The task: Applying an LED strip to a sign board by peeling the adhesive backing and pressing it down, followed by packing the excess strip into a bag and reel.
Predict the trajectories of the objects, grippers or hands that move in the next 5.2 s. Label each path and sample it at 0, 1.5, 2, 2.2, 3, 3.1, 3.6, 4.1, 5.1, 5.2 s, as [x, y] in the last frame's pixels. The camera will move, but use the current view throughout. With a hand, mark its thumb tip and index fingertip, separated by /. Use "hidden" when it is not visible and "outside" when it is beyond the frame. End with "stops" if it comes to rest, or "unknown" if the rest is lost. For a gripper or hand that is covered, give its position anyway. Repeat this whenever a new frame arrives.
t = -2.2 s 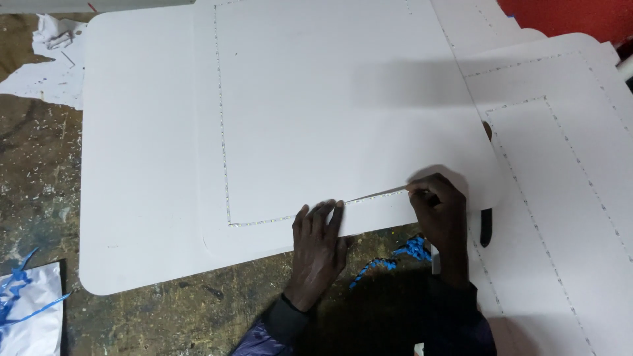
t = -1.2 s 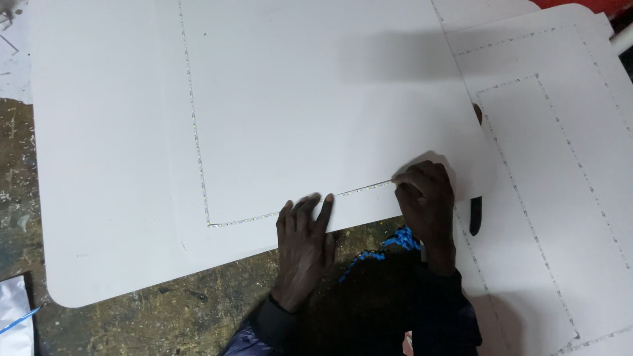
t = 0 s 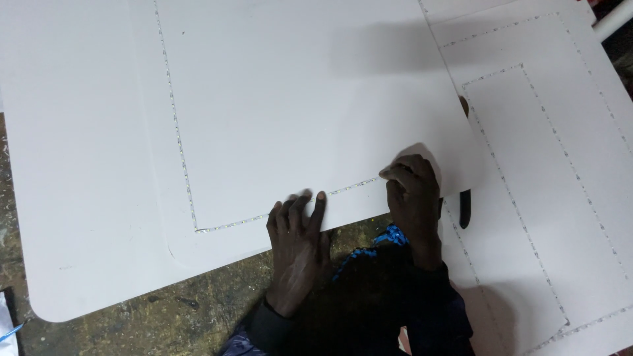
silver foil bag: [6, 328] [6, 328] [6, 328] [6, 328] [6, 328] [6, 328] [6, 328] outside outside [31, 312]
left hand: [329, 227]/[322, 195] [383, 218]/[392, 181] [341, 244]/[338, 205] [330, 244]/[328, 207] [293, 264]/[289, 232] [277, 269]/[270, 237] [157, 313]/[152, 291] outside outside [95, 339]/[90, 344]
right hand: [392, 175]/[382, 176] [405, 173]/[395, 155] [400, 179]/[387, 169] [396, 184]/[383, 175] [302, 250]/[286, 245] [282, 258]/[266, 255] [159, 304]/[148, 309] outside [120, 352]/[110, 339] [120, 355]/[110, 342]

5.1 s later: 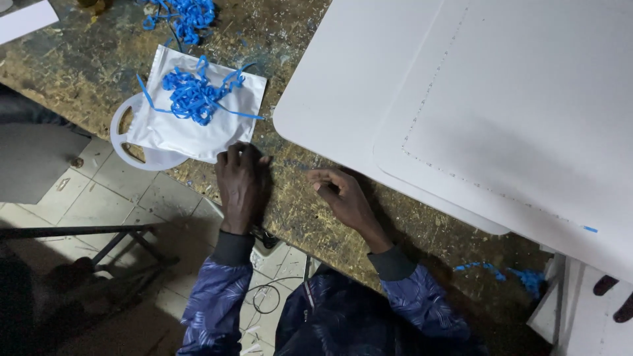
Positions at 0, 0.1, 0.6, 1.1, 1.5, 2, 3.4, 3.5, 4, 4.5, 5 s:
silver foil bag: [198, 107] [214, 125] [255, 173] [275, 190] [294, 202] [299, 193] [415, 212] [415, 217] [399, 214] [392, 212] [402, 201]
tangle of blue backing tape: [195, 94] [206, 111] [244, 161] [267, 186] [243, 173] [238, 159] [159, 124] stops
left hand: [271, 161]/[261, 162] [293, 168]/[285, 169] [314, 189]/[306, 167] [345, 216]/[336, 183] [324, 197]/[308, 164] [294, 167]/[290, 155] [434, 180]/[423, 169] [441, 186]/[430, 173] [509, 234]/[512, 208] [518, 187]/[512, 179] [510, 133]/[497, 137]
right hand: [314, 187]/[307, 175] [312, 189]/[304, 177] [329, 193]/[323, 177] [348, 199]/[330, 179] [351, 213]/[335, 194] [332, 212]/[330, 214] [514, 223]/[503, 231] [535, 223]/[522, 210] [522, 220]/[519, 203] [502, 215]/[508, 192] [508, 170]/[498, 180]

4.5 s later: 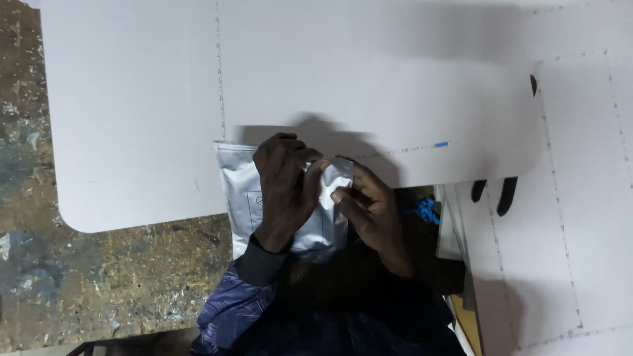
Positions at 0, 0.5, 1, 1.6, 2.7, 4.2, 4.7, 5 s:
silver foil bag: [282, 202] [279, 167] [291, 187] [335, 119] [340, 119] [355, 121] stops
left hand: [327, 157]/[321, 149] [285, 103]/[281, 110] [299, 137]/[294, 131] [292, 150]/[291, 151] [294, 170]/[293, 137] [295, 161]/[301, 162] [304, 170]/[308, 170] [303, 167]/[306, 170]
right hand: [332, 191]/[331, 160] [320, 134]/[322, 146] [318, 122]/[321, 119] [311, 166]/[307, 153] [293, 171]/[291, 161] [305, 172]/[309, 173] [305, 187]/[303, 167] [307, 180]/[304, 169]

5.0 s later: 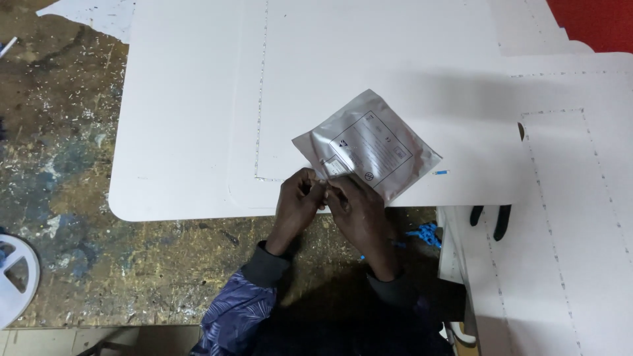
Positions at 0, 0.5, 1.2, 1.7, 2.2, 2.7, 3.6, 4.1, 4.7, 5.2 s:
silver foil bag: [368, 148] [368, 152] [371, 136] [356, 134] [331, 137] [328, 147] [292, 107] [362, 152] [512, 154] hidden
left hand: [324, 182]/[326, 186] [329, 180]/[328, 199] [351, 183]/[343, 169] [346, 176]/[346, 186] [338, 175]/[348, 181] [329, 185]/[339, 160] [267, 158]/[275, 145] [337, 165]/[317, 153] [304, 169]/[306, 166] [318, 180]/[322, 175]
right hand: [327, 192]/[325, 183] [336, 186]/[335, 185] [385, 180]/[376, 178] [382, 187]/[377, 188] [349, 203]/[341, 176] [343, 184]/[342, 171] [428, 179]/[457, 159] [400, 199]/[398, 182] [475, 202]/[483, 191] [393, 195]/[379, 169]

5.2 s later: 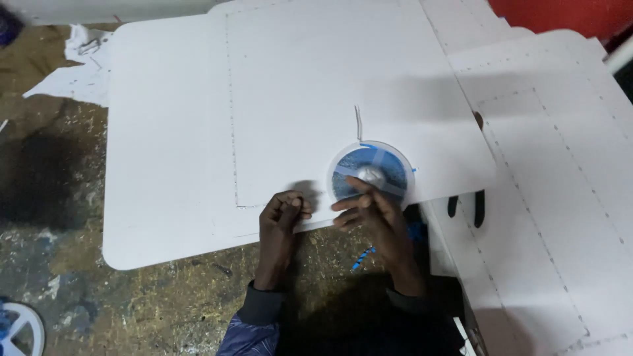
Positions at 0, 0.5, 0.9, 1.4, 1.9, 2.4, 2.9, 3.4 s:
full reel of LED strip: [370, 179] [368, 172] [365, 176] [342, 194] [339, 202] stops
left hand: [296, 199]/[299, 193] [331, 201]/[328, 189] [320, 195]/[310, 178] [318, 180]/[310, 165] [314, 187]/[309, 178] [314, 188]/[304, 186] [317, 188]/[308, 185] [312, 180]/[306, 184]
right hand: [362, 200]/[349, 178] [362, 217]/[369, 191] [355, 223]/[354, 203] [341, 244]/[337, 227] [326, 182]/[326, 161] [326, 182]/[318, 180] [318, 186]/[318, 173] [322, 174]/[315, 161]

